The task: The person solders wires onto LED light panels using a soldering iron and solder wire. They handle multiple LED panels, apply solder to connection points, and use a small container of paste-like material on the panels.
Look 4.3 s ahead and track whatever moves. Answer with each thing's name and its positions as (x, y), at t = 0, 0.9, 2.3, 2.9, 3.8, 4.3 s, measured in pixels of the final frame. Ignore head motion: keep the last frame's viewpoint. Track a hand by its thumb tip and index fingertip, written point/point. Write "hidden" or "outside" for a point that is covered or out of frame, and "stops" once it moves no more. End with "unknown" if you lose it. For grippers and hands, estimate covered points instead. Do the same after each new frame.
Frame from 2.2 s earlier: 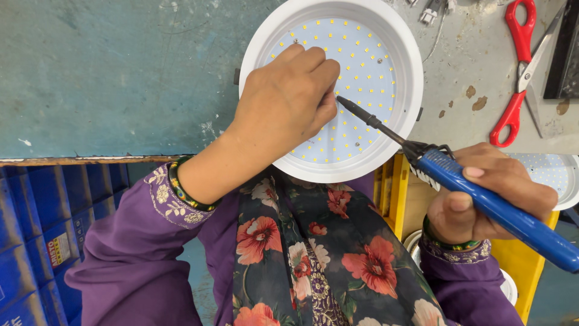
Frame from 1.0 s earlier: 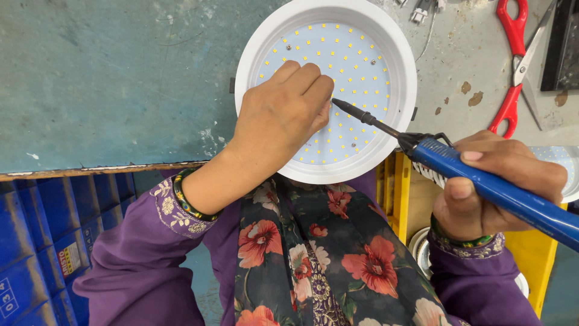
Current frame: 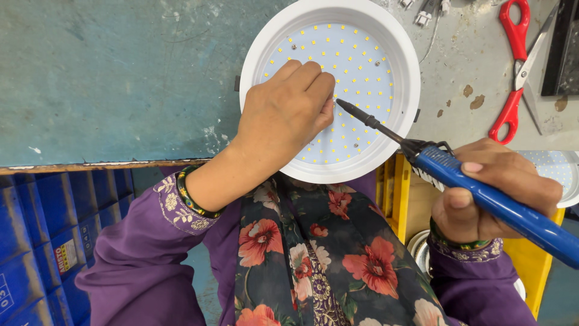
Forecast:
blue soldering iron: (457, 176) (456, 176) (456, 172) (459, 167) (459, 168) (471, 166)
right hand: (451, 192)/(496, 169) (449, 194)/(491, 170) (453, 184)/(492, 162) (460, 178)/(497, 157) (459, 183)/(495, 160) (474, 181)/(505, 159)

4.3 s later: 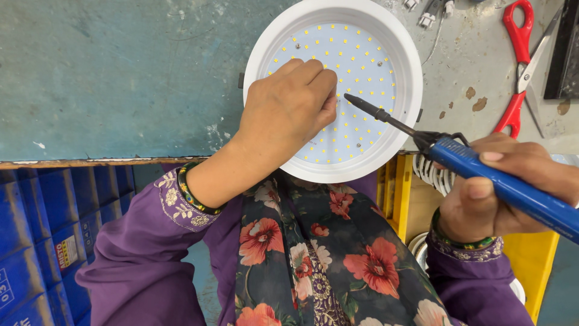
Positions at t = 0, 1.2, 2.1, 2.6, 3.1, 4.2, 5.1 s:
blue soldering iron: (472, 165) (552, 115) outside outside outside outside outside
round white LED panel: (333, 91) (333, 91) (261, 60) outside hidden hidden hidden
round white LED panel: hidden hidden hidden hidden outside outside (294, 35)
left hand: (330, 96)/(323, 94) (335, 99)/(322, 81) (228, 144)/(244, 137) (46, 29)/outside outside (228, 41)/(236, 26) (254, 81)/(236, 60)
right hand: (475, 179)/(506, 158) outside/(551, 129) outside outside outside outside outside

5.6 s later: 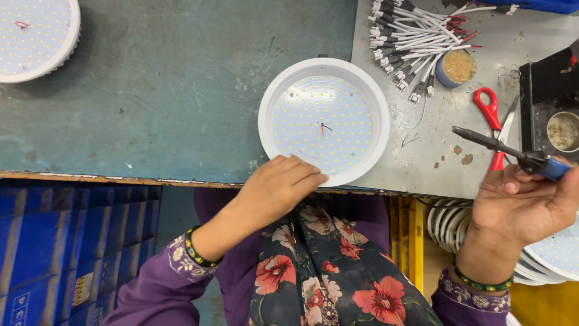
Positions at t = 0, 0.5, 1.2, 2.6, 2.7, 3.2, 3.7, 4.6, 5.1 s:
blue soldering iron: (546, 166) (535, 168) (528, 166) (446, 176) (439, 175) (428, 173) (425, 173) (430, 170) (419, 170)
left hand: (314, 188)/(324, 175) (313, 132)/(316, 125) (316, 146)/(319, 141) (320, 146)/(320, 139) stops
right hand: (572, 176)/(544, 180) (568, 179)/(539, 181) (560, 177)/(531, 178) (465, 181)/(482, 168) (455, 183)/(474, 170) (442, 181)/(461, 169) (437, 182)/(454, 168) (439, 176)/(462, 160) (423, 173)/(443, 164)

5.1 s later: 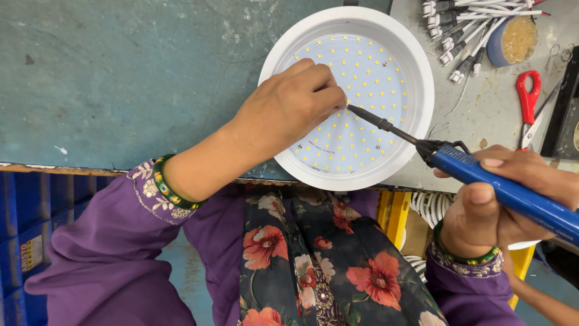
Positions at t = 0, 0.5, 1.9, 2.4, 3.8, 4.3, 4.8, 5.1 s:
blue soldering iron: (467, 169) (464, 169) (470, 166) (461, 174) (487, 161) (469, 160) (475, 162) (475, 166)
right hand: (481, 181)/(496, 164) (474, 183)/(496, 169) (484, 180)/(502, 162) (446, 176)/(486, 162) (518, 173)/(532, 152) (490, 174)/(522, 150) (496, 174)/(523, 154) (496, 177)/(523, 157)

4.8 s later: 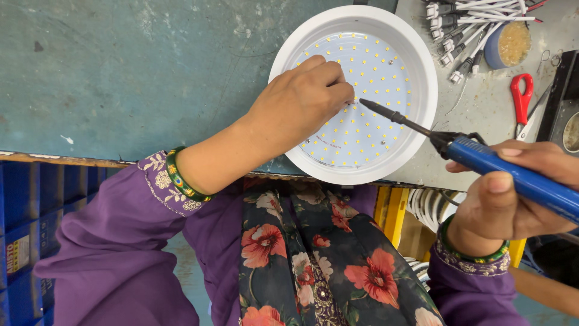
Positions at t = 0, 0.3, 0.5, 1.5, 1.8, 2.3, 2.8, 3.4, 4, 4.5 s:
blue soldering iron: (478, 158) (478, 161) (480, 161) (533, 162) (526, 161) (543, 163) (533, 172) (518, 167) (540, 166) (530, 173)
round white LED panel: (353, 95) (353, 95) (353, 95) (292, 45) (293, 51) (303, 84) (311, 85) (310, 91) stops
left hand: (341, 105)/(343, 101) (341, 106)/(343, 102) (340, 107)/(343, 99) (193, 71)/(225, 84) (316, 168)/(326, 108) (244, 147)/(265, 143) (302, 97)/(304, 83) (312, 107)/(307, 96) (298, 114)/(303, 105) (299, 106)/(306, 97)
right hand: (499, 168)/(523, 149) (500, 171)/(523, 152) (506, 173)/(524, 156) (573, 195)/(564, 167) (568, 191)/(534, 172) (578, 199)/(529, 177) (578, 207)/(536, 178) (558, 208)/(510, 173) (569, 199)/(528, 174) (563, 210)/(510, 175)

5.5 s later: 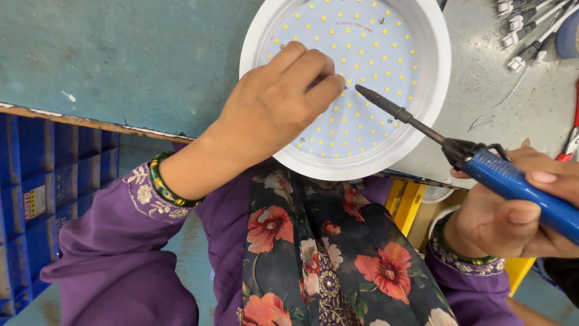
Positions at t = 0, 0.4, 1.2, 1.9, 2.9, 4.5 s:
blue soldering iron: (496, 173) (479, 170) (469, 168) (470, 167) (534, 174) outside
round white LED panel: (345, 80) (345, 80) (345, 80) (345, 80) (345, 80) outside
left hand: (315, 93)/(330, 85) (315, 94)/(328, 84) (318, 98)/(325, 85) (320, 95)/(327, 82) (319, 96)/(329, 83) outside
right hand: (526, 205)/(543, 167) (498, 202)/(521, 170) (481, 198)/(513, 165) (481, 195)/(513, 165) (572, 211)/outside outside

